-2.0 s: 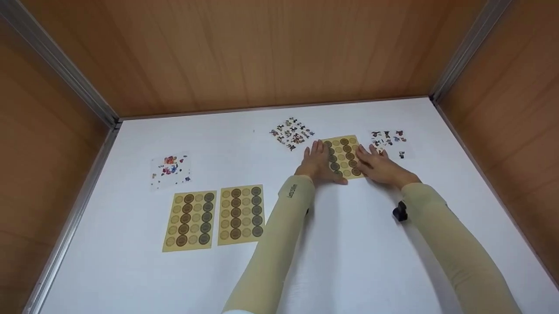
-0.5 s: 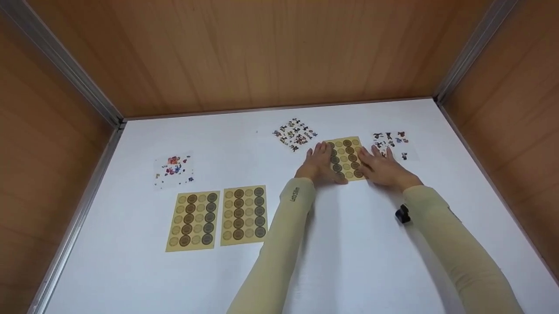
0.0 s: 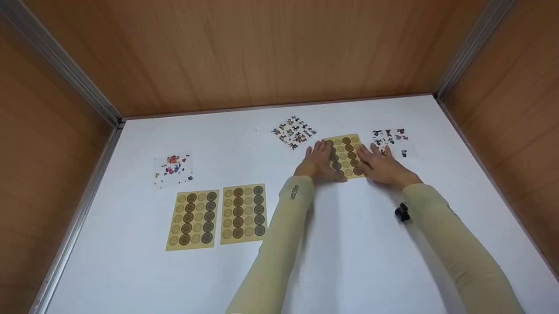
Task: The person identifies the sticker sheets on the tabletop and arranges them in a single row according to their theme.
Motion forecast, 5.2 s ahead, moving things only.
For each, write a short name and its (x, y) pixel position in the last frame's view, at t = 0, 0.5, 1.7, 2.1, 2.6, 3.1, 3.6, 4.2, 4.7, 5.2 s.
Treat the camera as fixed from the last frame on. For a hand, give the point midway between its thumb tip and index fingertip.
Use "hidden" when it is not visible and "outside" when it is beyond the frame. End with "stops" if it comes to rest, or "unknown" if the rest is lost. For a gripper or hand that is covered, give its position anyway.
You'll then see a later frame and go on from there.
tan sheet of round stickers: (343, 158) (343, 158) (345, 158) (345, 159) (344, 159) (342, 160) (342, 167) (345, 164) (338, 167) (328, 174)

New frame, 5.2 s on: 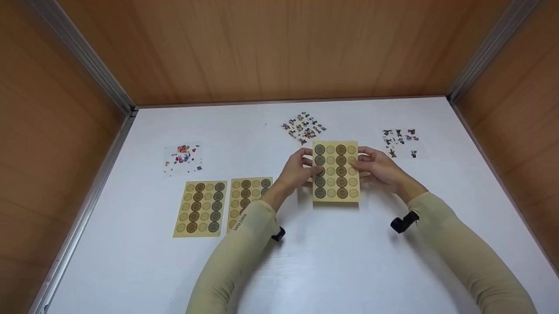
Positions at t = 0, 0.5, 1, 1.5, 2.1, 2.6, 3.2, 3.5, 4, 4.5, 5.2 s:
tan sheet of round stickers: (336, 171) (328, 175) (314, 186) (308, 195) (304, 198) (301, 199) stops
left hand: (317, 162) (309, 165) (294, 177) (287, 184) (282, 184) (279, 185) (278, 186) (282, 192) (284, 200) (284, 202) (285, 195)
right hand: (345, 158) (338, 162) (323, 170) (317, 175) (312, 178) (309, 181) (303, 194) (304, 194) stops

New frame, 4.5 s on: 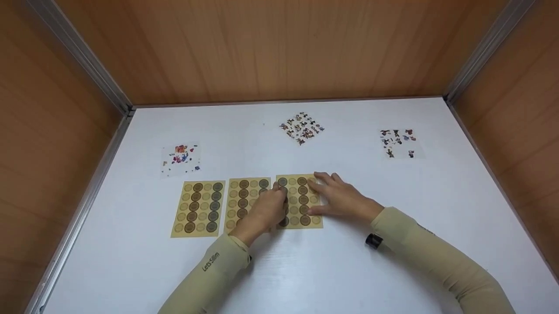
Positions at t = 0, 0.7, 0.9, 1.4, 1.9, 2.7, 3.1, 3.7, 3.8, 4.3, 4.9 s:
left hand: (282, 202) (283, 195) (283, 196) (285, 195) (285, 193) (236, 160) (185, 145) (156, 162) (158, 163) (165, 167) (175, 164)
right hand: (304, 197) (303, 198) (303, 198) (303, 198) (303, 194) (278, 166) (259, 154) (228, 157) (226, 158) (227, 160) (222, 163)

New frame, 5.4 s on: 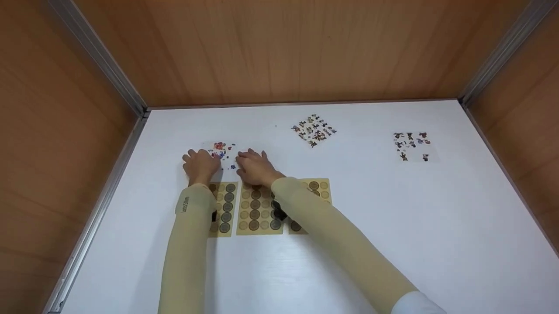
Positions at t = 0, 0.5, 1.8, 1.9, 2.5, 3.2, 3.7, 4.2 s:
clear sheet of colorful stickers: (218, 157) (233, 156) (237, 155) (238, 155) (239, 154) (241, 153) stops
left hand: (208, 159) (220, 159) (225, 161) (225, 162) (227, 163) (228, 159) stops
right hand: (233, 166) (239, 161) (247, 159) stops

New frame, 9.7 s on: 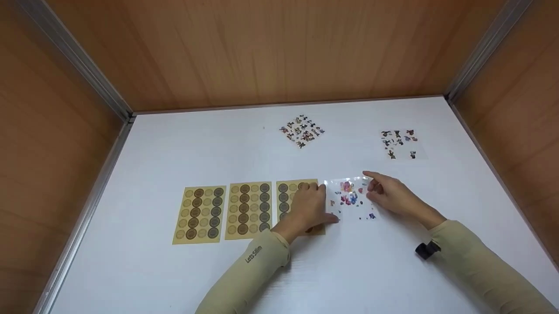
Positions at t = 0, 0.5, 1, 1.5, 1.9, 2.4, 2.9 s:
left hand: (327, 203) (328, 207) (328, 208) (329, 207) (328, 207) (328, 199) (312, 162)
right hand: (361, 184) (360, 187) (362, 200) (364, 200) (364, 200) (364, 196) (365, 166)

